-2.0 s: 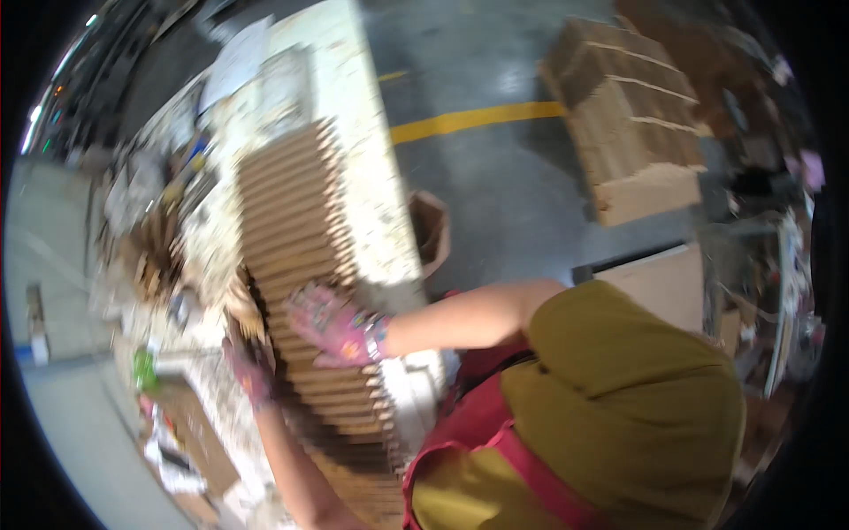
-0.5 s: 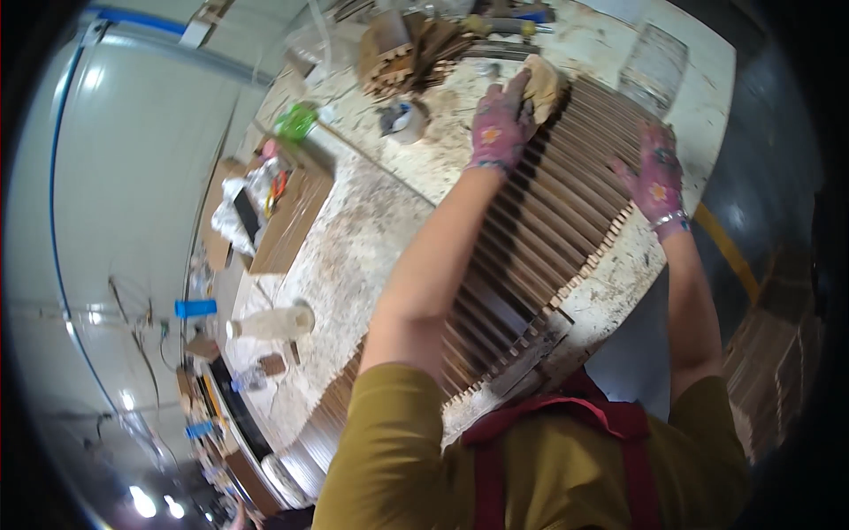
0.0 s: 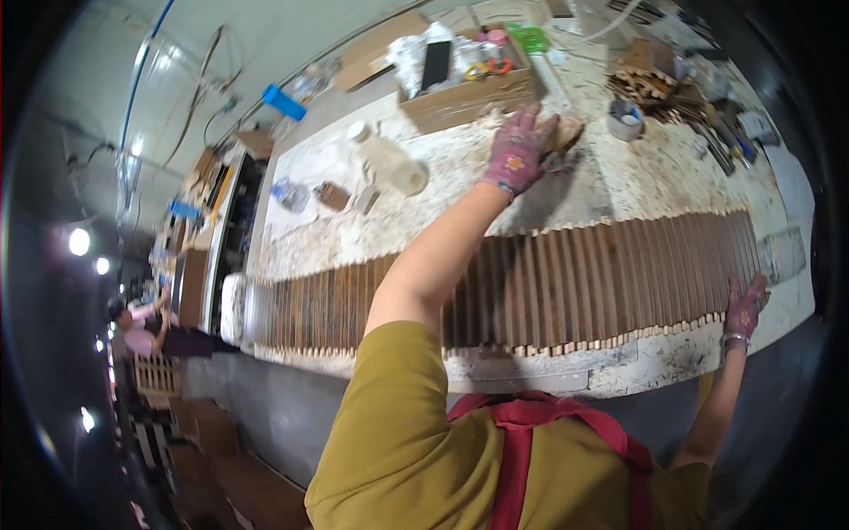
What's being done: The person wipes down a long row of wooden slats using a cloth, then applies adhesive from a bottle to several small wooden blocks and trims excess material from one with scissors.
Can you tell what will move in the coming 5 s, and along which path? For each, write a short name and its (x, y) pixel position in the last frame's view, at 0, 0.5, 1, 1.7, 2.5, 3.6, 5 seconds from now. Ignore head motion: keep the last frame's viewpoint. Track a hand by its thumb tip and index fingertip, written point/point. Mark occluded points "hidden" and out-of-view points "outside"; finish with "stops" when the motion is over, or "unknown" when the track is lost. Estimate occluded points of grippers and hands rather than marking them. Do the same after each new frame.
stained beige cloth: (562, 135) (532, 136) stops
small rectangular block with brown face: (365, 199) (365, 199) (369, 203) (359, 201) (346, 199) (325, 180) (335, 184)
left hand: (549, 162)/(557, 120) (329, 241)/(333, 235) (332, 281)/(327, 261) (301, 249)/(301, 223) (320, 187)/(320, 180) (310, 178)/(310, 178) (319, 199)/(316, 203)
right hand: (739, 283)/(761, 274) (647, 227)/(659, 192) (391, 200)/(374, 191) (368, 212)/(372, 198) (357, 188)/(359, 198) (338, 181)/(334, 170) (350, 174)/(341, 183)

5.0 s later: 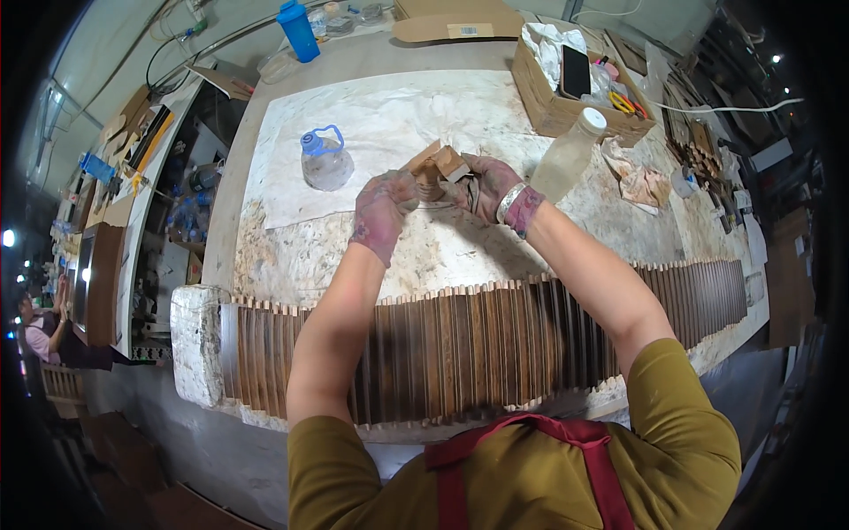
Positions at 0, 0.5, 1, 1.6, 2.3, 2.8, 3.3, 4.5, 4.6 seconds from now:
small rectangular block with brown face: (450, 163) (446, 164) (448, 167) (463, 165) (428, 135) (425, 150) (447, 136) (453, 170) (455, 165)
left hand: (402, 177)/(400, 182) (406, 182)/(410, 185) (410, 186)/(412, 186) (392, 169)/(392, 162) (412, 168)/(410, 170) (413, 163)/(405, 157) (423, 160)/(418, 161) (398, 171)/(401, 167) (405, 173)/(410, 172)
right hand: (468, 155)/(448, 163) (463, 153)/(442, 162) (465, 155)/(446, 164) (473, 155)/(462, 165) (428, 139)/(436, 138) (433, 160)/(436, 148) (458, 135)/(449, 138) (469, 168)/(443, 171) (469, 166)/(442, 169)

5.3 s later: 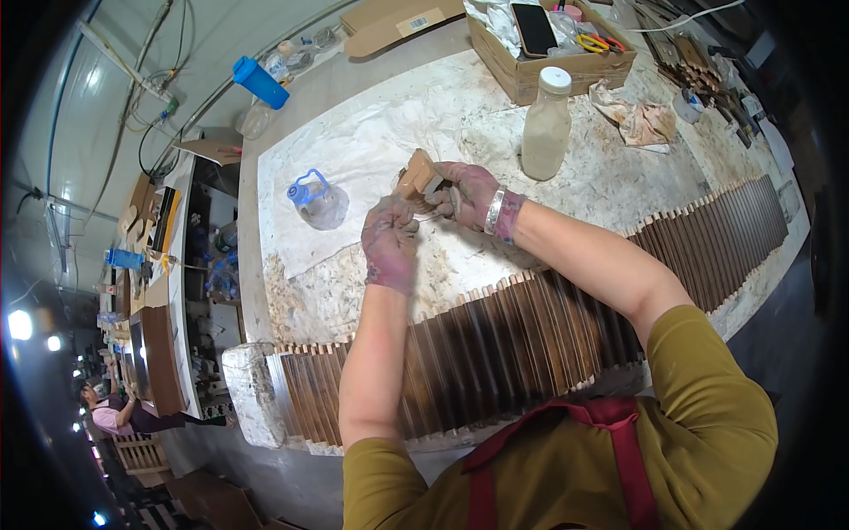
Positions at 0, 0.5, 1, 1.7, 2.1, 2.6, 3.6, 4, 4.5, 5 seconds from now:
small rectangular block with brown face: (424, 172) (418, 174) (437, 176) (408, 147) (403, 161) (438, 166) (419, 171) (409, 167) (406, 146) (396, 145)
flat wooden applicator stick: (406, 187) (406, 186) (397, 181) (405, 183) (397, 179) (388, 176) (402, 172) (392, 180) stops
left hand: (389, 207)/(393, 195) (399, 205)/(401, 201) (376, 199)/(373, 194) (403, 191)/(391, 184) (403, 182)/(396, 175) (365, 190)/(367, 184) (387, 200)/(387, 187) (378, 178)/(377, 174) (388, 188)/(378, 180) (396, 182)/(390, 177)
right hand: (434, 161)/(425, 172) (431, 167)/(422, 177) (449, 162)/(435, 180) (408, 146)/(406, 146) (414, 165)/(411, 149) (447, 160)/(439, 171) (433, 166)/(419, 178) (416, 173)/(416, 153) (414, 138)/(406, 146) (403, 142)/(400, 143)

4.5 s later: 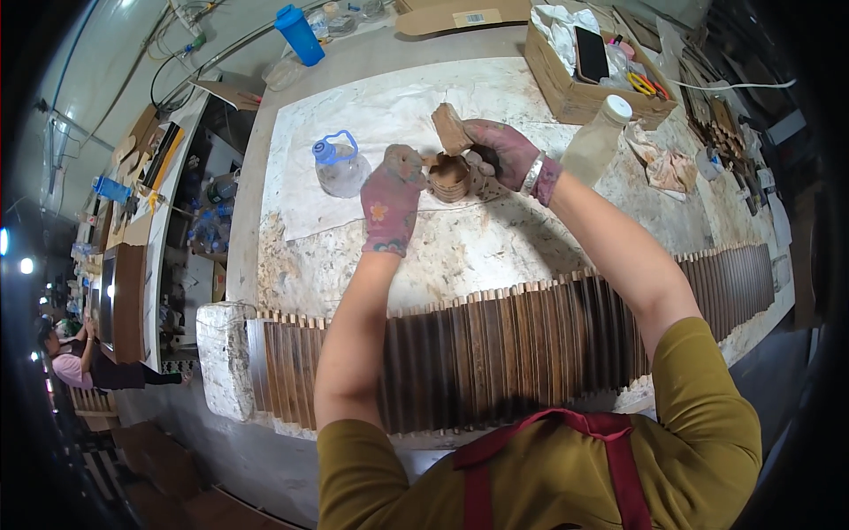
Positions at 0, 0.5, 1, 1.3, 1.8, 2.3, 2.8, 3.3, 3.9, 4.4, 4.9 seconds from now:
small rectangular block with brown face: (451, 130) (440, 127) (461, 138) (450, 143) (469, 135) (463, 175) (461, 139) (453, 139) (455, 145) (454, 153) (453, 162)
left hand: (425, 167)/(416, 157) (435, 163)/(429, 157) (413, 160)/(407, 153) (433, 154)/(429, 150) (426, 160)/(424, 154) (425, 159)/(420, 154) (424, 157)/(421, 152) (412, 169)/(415, 159) (404, 171)/(408, 167) (402, 168)/(403, 170) (397, 169)/(399, 159)
right hand: (463, 124)/(449, 130) (450, 125)/(442, 127) (480, 135)/(466, 145) (459, 145)/(453, 141) (487, 134)/(468, 140) (481, 164)/(459, 173) (474, 142)/(470, 138) (464, 142)/(463, 137) (472, 143)/(453, 153) (470, 147)/(449, 158) (468, 153)/(447, 162)

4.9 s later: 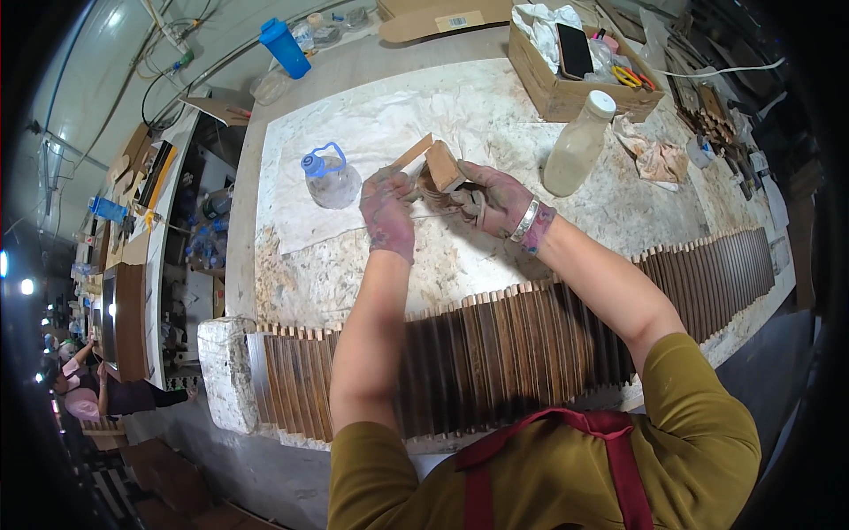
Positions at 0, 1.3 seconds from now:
small rectangular block with brown face: (444, 167) (427, 128)
flat wooden applicator stick: (413, 152) (439, 154)
left hand: (390, 176)/(391, 166) (426, 174)/(426, 161)
right hand: (458, 157)/(438, 167) (440, 128)/(433, 129)

